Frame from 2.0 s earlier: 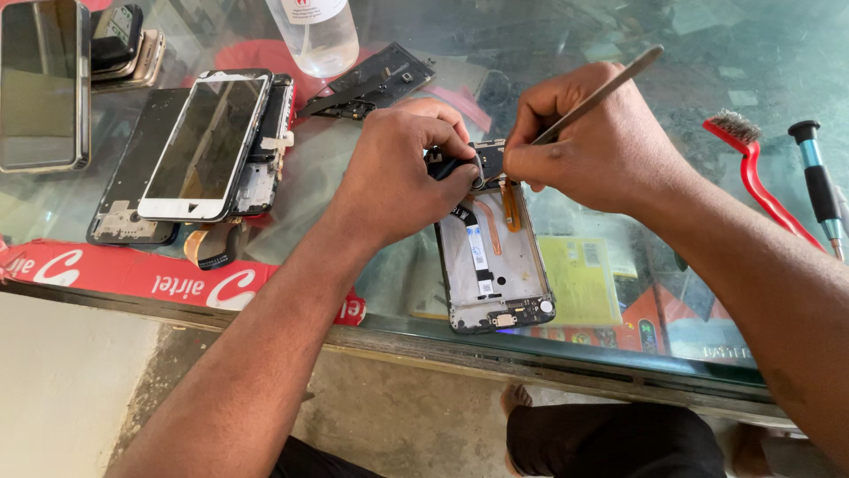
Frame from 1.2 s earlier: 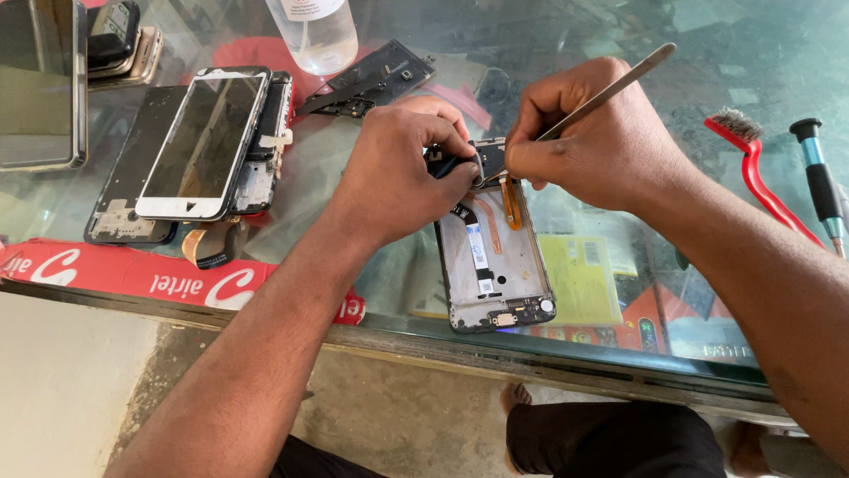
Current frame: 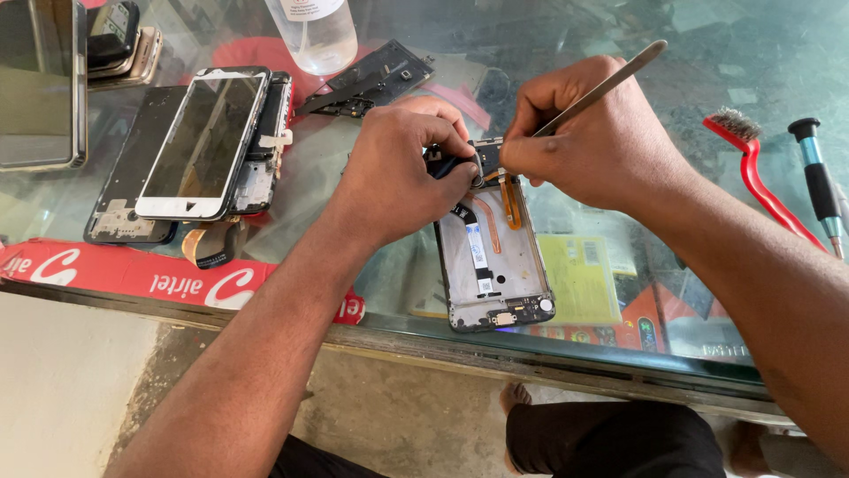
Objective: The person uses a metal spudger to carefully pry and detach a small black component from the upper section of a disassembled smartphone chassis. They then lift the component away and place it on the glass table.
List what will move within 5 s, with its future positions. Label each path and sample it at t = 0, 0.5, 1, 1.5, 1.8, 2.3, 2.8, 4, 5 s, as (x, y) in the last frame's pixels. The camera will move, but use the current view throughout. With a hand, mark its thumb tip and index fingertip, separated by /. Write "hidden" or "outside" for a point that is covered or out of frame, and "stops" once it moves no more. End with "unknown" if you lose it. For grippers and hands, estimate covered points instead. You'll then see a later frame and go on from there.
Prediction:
flat metal spudger: (572, 112) (568, 116) (578, 113) (577, 115) (575, 115) (577, 112) (579, 116) (584, 111) (570, 136)

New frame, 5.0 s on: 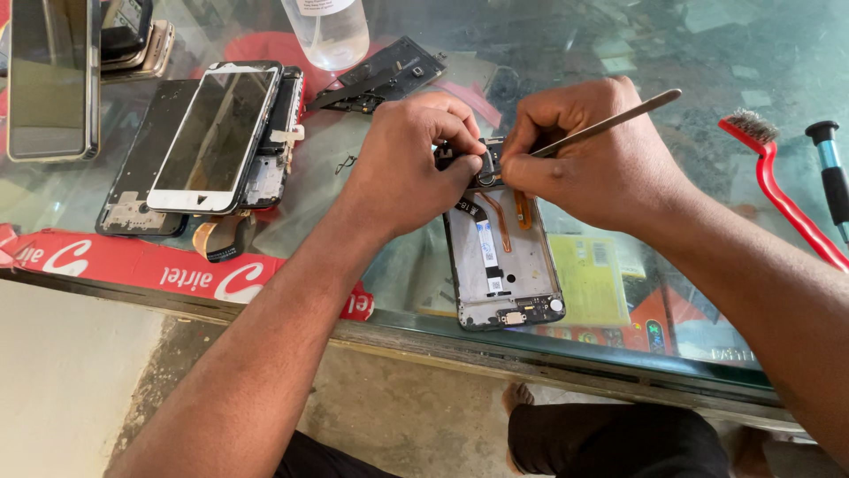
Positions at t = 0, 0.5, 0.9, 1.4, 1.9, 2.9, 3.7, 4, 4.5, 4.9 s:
flat metal spudger: (581, 135) (623, 99) (623, 104) (628, 119) (629, 141) (599, 211) stops
left hand: (474, 158)/(473, 155) (465, 158)/(472, 148) (455, 134)/(466, 120) (494, 113)/(508, 109) (490, 165)/(484, 147) (486, 146)/(497, 141) (495, 150)/(496, 143) stops
right hand: (518, 164)/(528, 167) (553, 86)/(525, 97) (554, 89)/(527, 103) (573, 87)/(546, 86) (570, 116)/(549, 116) (527, 206)/(507, 185) stops

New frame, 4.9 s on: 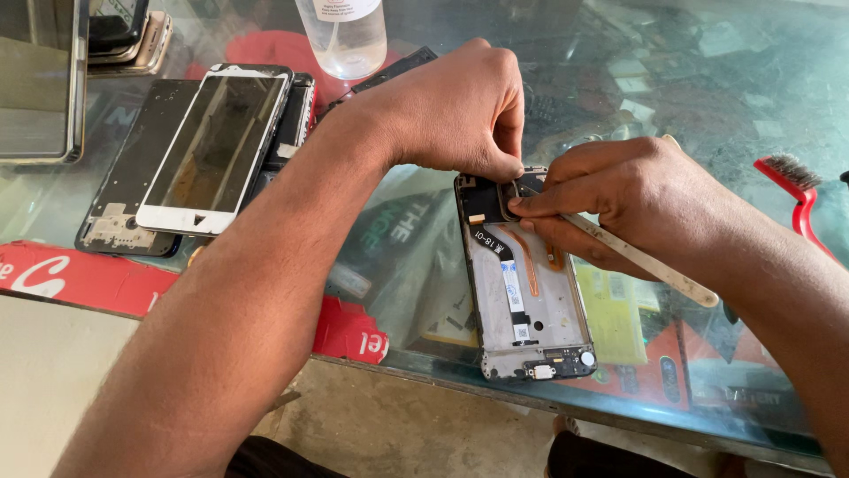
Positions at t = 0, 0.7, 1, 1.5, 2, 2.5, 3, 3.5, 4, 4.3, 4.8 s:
flat metal spudger: (614, 242) (615, 242) (614, 241) (613, 242) (611, 239) (641, 191) (642, 209) (644, 217) stops
left hand: (509, 172)/(508, 162) (489, 169)/(506, 162) (493, 175)/(509, 160) (494, 182)/(500, 164) (487, 157)/(507, 157) (502, 191)/(498, 165) (496, 197)/(497, 167) stops
right hand: (536, 226)/(519, 212) (540, 226)/(521, 210) (535, 226)/(520, 211) (536, 226)/(518, 211) (540, 224)/(520, 207) (555, 171)/(551, 157) (563, 196)/(548, 185) (567, 207)/(547, 202) (567, 205)/(546, 202) (565, 206)/(543, 202) (567, 199)/(547, 190)

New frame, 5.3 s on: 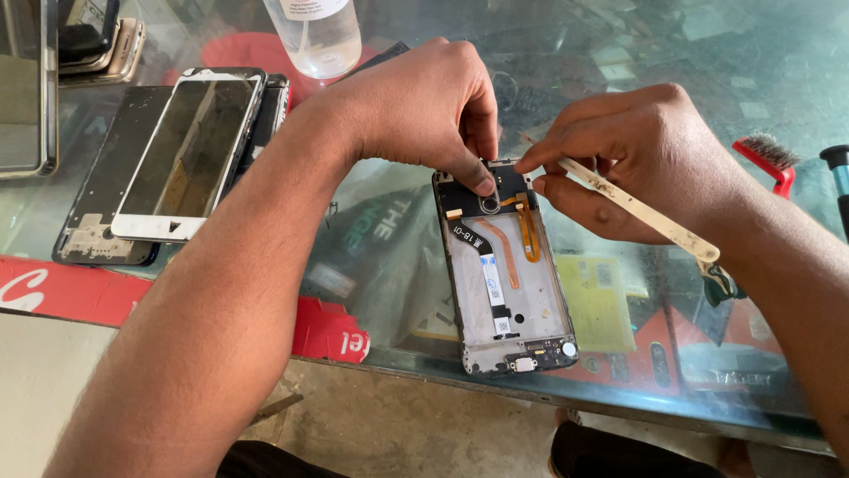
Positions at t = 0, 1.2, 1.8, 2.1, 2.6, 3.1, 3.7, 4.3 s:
flat metal spudger: (618, 199) (620, 195) (610, 207) (594, 212) (595, 210) (592, 210) (610, 175) (608, 170)
left hand: (478, 190)/(481, 162) (483, 160)/(486, 149) (474, 167)/(484, 154) (470, 171)/(485, 151) (469, 169)/(483, 153) (468, 175)/(486, 155) (476, 129)/(475, 144) (482, 166)/(481, 144)
right hand: (551, 181)/(527, 168) (543, 183)/(525, 167) (528, 197)/(502, 185) (522, 211)/(496, 195) (523, 210)/(495, 196) (522, 212)/(495, 196) (535, 155)/(520, 137) (541, 151)/(530, 137)

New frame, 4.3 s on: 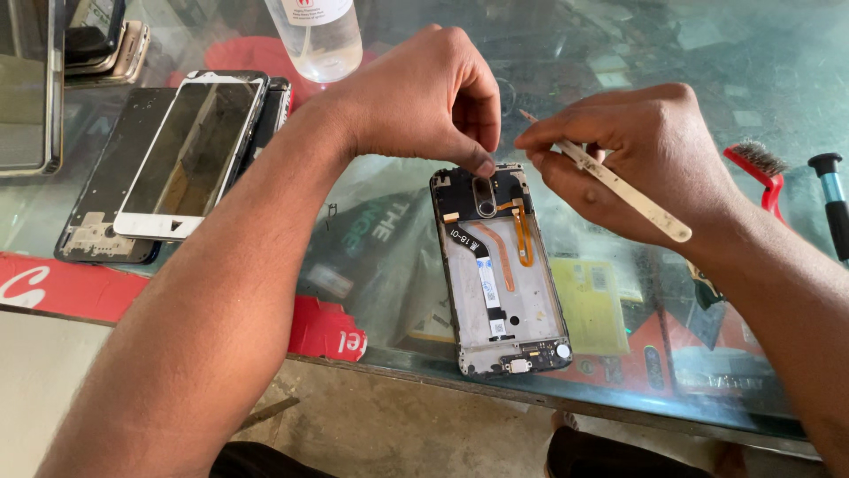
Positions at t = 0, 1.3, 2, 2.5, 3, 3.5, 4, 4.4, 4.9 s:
flat metal spudger: (604, 175) (599, 178) (605, 165) (627, 157) (609, 169) stops
left hand: (480, 170)/(479, 148) (474, 204)/(494, 184) (477, 188)/(480, 171) (471, 189)/(464, 170) (468, 190)/(463, 172) (472, 189)/(464, 170) (470, 190)/(463, 172) stops
right hand: (538, 156)/(527, 142) (543, 163)/(528, 151) (538, 150)/(522, 135) (547, 165)/(555, 161) (537, 179)/(537, 172) (539, 183)/(532, 176) (544, 200)/(538, 185) (542, 202)/(540, 189) (537, 196)/(532, 188)

